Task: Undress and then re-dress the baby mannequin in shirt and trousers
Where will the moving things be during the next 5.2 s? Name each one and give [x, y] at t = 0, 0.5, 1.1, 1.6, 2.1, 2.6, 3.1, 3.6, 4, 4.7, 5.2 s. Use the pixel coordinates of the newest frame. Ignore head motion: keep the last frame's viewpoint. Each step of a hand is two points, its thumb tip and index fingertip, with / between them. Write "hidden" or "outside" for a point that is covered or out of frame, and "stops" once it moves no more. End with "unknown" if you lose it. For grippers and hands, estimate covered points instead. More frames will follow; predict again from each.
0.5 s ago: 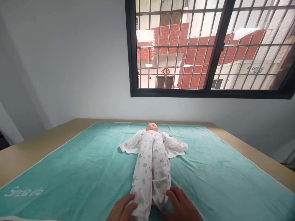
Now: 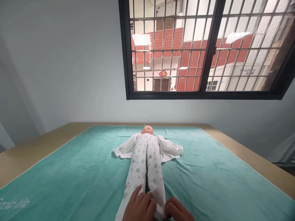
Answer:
white patterned baby trousers: [146, 169] [149, 158] stops
left hand: [150, 205]/[155, 201] [134, 172]/[137, 175] [142, 159]/[145, 153] [145, 159]/[144, 149] [140, 161]/[142, 160] [139, 159]/[141, 160] [128, 171]/[129, 175] [123, 154]/[122, 156] [124, 154]/[123, 154] [122, 148]/[123, 150] [145, 143]/[146, 148]

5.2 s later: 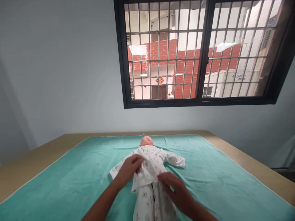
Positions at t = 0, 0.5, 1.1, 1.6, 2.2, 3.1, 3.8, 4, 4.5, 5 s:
left hand: [143, 159]/[145, 164] [148, 145]/[147, 147] [148, 146]/[149, 148] [149, 144]/[149, 145] [149, 145]/[149, 145] [148, 144]/[147, 142] [149, 146]/[148, 143] [148, 145]/[147, 144] [148, 151]/[149, 153] [150, 154]/[150, 155]
right hand: [162, 181]/[157, 180] [148, 145]/[150, 148] [150, 148]/[151, 150] [150, 143]/[150, 146] [151, 143]/[151, 145] [149, 147]/[149, 147] [149, 143]/[151, 148] [151, 143]/[152, 147] [151, 153]/[153, 157] [153, 155]/[154, 156]

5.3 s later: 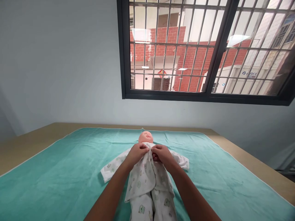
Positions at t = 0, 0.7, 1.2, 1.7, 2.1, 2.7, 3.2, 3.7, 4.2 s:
white patterned baby shirt: [148, 170] [148, 168] [148, 168] [148, 168] [147, 168] [148, 163] [147, 163] [147, 166] [148, 166]
left hand: [149, 149]/[148, 153] [148, 150]/[149, 152] [150, 148]/[149, 153] [149, 148]/[150, 152] [150, 147]/[150, 152] [149, 163]/[150, 163] [141, 192]/[143, 192] [141, 197]/[140, 203] [142, 189]/[138, 198]
right hand: [152, 150]/[153, 153] [153, 151]/[153, 149] [153, 149]/[152, 150] [151, 150]/[152, 151] [150, 150]/[151, 152] [154, 165]/[155, 165] [158, 193]/[159, 191] [159, 188]/[165, 192] [157, 193]/[161, 199]

